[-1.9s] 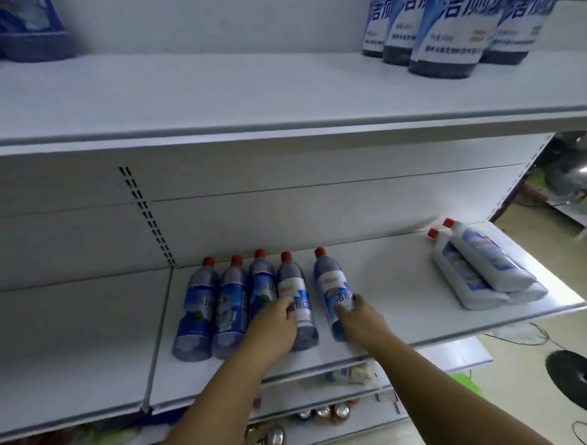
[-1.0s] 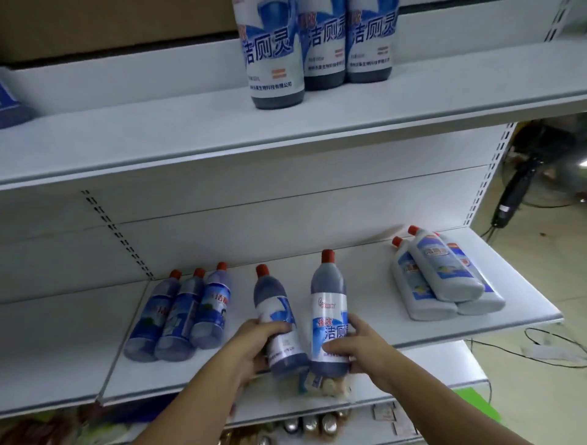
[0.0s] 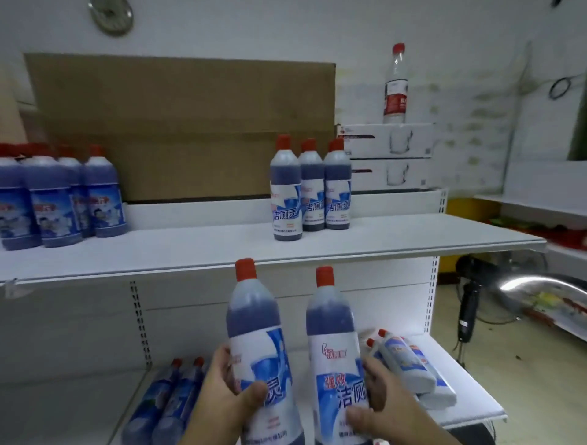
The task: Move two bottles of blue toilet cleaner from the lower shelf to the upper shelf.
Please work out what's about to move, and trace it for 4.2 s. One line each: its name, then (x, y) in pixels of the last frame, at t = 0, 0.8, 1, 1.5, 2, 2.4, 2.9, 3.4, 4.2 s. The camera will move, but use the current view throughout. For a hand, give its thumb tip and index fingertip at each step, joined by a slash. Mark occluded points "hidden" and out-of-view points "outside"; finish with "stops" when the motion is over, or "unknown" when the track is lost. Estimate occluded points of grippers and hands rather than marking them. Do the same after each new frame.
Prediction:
blue toilet cleaner bottle with white label: (295, 317) (358, 139) (348, 153) (336, 186) (336, 184) (331, 184) (303, 230) stops
blue toilet cleaner bottle with white label: (336, 365) (385, 142) (373, 143) (353, 183) stops
right hand: (344, 442)/(334, 370) (370, 173)/(384, 150) (361, 172)/(372, 147) (343, 207)/(352, 181) (342, 214)/(349, 190) (343, 215)/(350, 191) (355, 197)/(366, 171) (258, 355)/(256, 346) (192, 423)/(188, 391)

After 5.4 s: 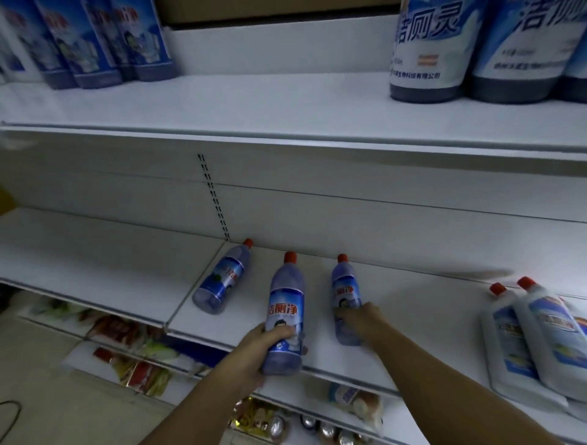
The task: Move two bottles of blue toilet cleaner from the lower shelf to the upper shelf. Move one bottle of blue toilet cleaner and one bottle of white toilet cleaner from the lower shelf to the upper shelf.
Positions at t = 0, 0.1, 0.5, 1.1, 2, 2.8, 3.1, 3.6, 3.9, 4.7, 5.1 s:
blue toilet cleaner bottle with blue label: (285, 315) (279, 315) (123, 360) hidden outside outside outside outside stops
blue toilet cleaner bottle with blue label: (347, 300) (344, 307) (230, 322) outside outside (114, 6) (104, 4) (109, 28) stops
blue toilet cleaner bottle with blue label: (223, 277) (223, 277) (223, 277) (223, 277) (223, 277) (223, 277) (223, 277) (223, 277) (223, 277) (220, 275) (264, 328)
left hand: (295, 334)/(296, 329) (293, 336)/(290, 328) (142, 405)/(172, 348) outside outside (6, 52)/outside (11, 51)/(11, 21) outside (154, 238)/(150, 234) (213, 290)/(234, 282) (251, 351)/(279, 328)
right hand: (335, 308)/(347, 315) (333, 323)/(345, 327) (225, 331)/(231, 331) outside outside (104, 37)/(123, 10) (96, 37)/(113, 14) outside (68, 193)/(74, 205) (244, 321)/(270, 314) outside

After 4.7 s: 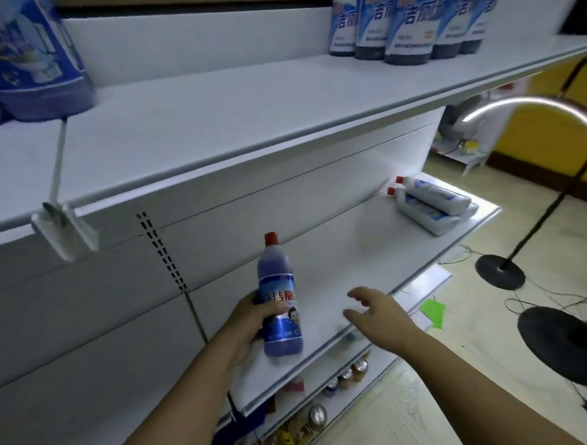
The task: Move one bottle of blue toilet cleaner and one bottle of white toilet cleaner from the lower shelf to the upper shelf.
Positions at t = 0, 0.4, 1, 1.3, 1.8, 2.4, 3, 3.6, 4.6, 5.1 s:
blue toilet cleaner bottle with blue label: (278, 296) (383, 281) (468, 249) (464, 217) (445, 199) (464, 214) (509, 328) hidden outside outside
white angled-neck toilet cleaner bottle: (435, 195) (435, 195) (435, 195) (435, 195) (435, 195) (442, 192) (501, 252) hidden outside outside
left hand: (294, 309)/(288, 295) (397, 300)/(387, 275) (493, 259)/(469, 243) (484, 225)/(465, 214) (464, 201)/(444, 197) (485, 217)/(459, 212) (571, 320)/(468, 312) unknown
right hand: (342, 306)/(345, 288) (459, 348)/(466, 327) (545, 289)/(539, 281) (533, 248)/(529, 245) (479, 193)/(474, 193) (449, 193)/(440, 190) outside/(477, 265) unknown

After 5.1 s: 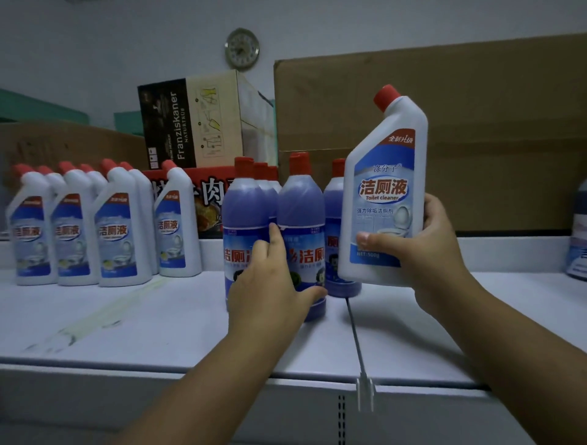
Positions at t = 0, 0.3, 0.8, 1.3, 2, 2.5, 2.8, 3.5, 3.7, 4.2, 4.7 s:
blue toilet cleaner bottle with blue label: (302, 239) (315, 235) (315, 235) (315, 235) (315, 235) (315, 235) (315, 235) (315, 235) (315, 235) (315, 235) hidden
white angled-neck toilet cleaner bottle: (383, 193) (385, 198) (193, 198) (49, 206) (141, 182) (135, 222) (137, 223) (150, 225) (123, 227) (123, 227) hidden
left hand: (327, 280)/(274, 212) (325, 280)/(276, 216) (145, 245)/(186, 256) (8, 244)/(24, 251) (73, 293)/(117, 285) (93, 314)/(133, 295) (88, 315)/(131, 290) (86, 318)/(128, 303) (76, 318)/(121, 306) outside unknown
right hand: (354, 235)/(391, 191) (356, 240)/(394, 195) (174, 239)/(214, 196) (44, 223)/(90, 195) (137, 192)/(165, 174) (142, 234)/(170, 218) (145, 245)/(174, 224) (160, 251)/(184, 243) (120, 251)/(186, 252) outside/(115, 434) unknown

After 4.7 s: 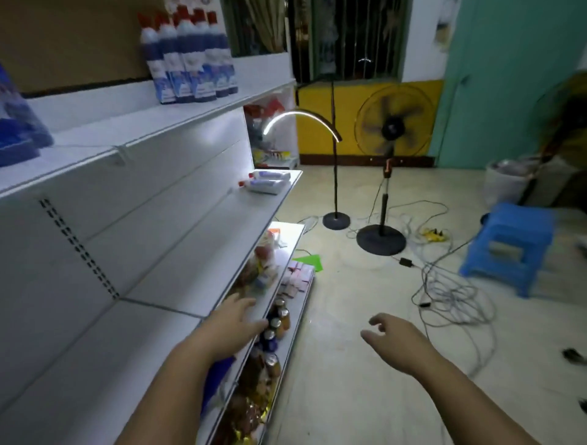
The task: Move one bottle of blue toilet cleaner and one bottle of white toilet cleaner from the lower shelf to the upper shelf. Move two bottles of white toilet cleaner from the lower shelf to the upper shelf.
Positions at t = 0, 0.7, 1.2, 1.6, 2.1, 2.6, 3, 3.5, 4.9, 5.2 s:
white angled-neck toilet cleaner bottle: (262, 185) (262, 185) (262, 185) (262, 185) (262, 185) (262, 185) (267, 185) (269, 194) outside hidden
white angled-neck toilet cleaner bottle: (271, 175) (271, 175) (271, 175) (271, 175) (271, 175) (271, 175) (273, 175) (276, 179) outside hidden
left hand: (272, 319)/(258, 300) (325, 231)/(317, 229) (329, 190)/(321, 191) (315, 181)/(306, 183) (284, 173)/(277, 178) (270, 177)/(258, 187) (276, 179)/(270, 188) (286, 189)/(276, 198) outside unknown
right hand: (359, 328)/(366, 318) (376, 246)/(382, 246) (374, 200)/(377, 201) (345, 179)/(345, 181) (316, 170)/(316, 172) (281, 167)/(281, 172) (275, 173)/(279, 177) (284, 178)/(280, 182) (200, 380)/outside unknown

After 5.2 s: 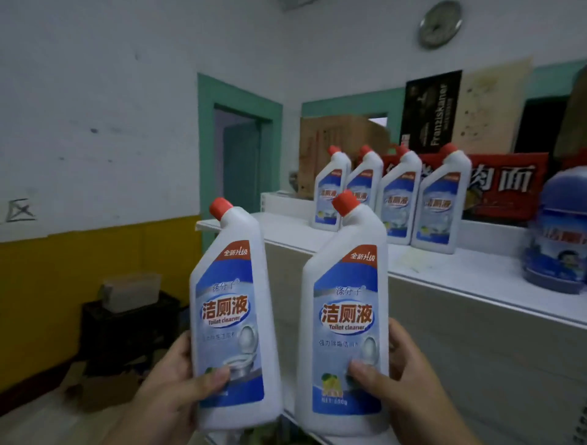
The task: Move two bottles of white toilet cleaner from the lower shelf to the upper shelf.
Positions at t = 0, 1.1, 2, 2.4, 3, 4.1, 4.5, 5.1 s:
white angled-neck toilet cleaner bottle: (233, 321) (321, 193) (327, 199) (325, 196) (321, 193) stops
white angled-neck toilet cleaner bottle: (345, 319) (357, 194) (355, 197) (359, 198) (353, 195) stops
left hand: (251, 394)/(239, 326) (316, 211)/(316, 194) (322, 226)/(329, 198) (318, 222)/(329, 201) (304, 205)/(300, 174) (388, 227)/(402, 222) (385, 226)/(399, 223) (408, 230)/(403, 229)
right hand: (350, 411)/(343, 328) (347, 207)/(357, 199) (336, 215)/(357, 200) (342, 222)/(358, 210) (371, 181)/(389, 177) (417, 226)/(445, 201) (420, 226)/(447, 202) (420, 221)/(447, 199)

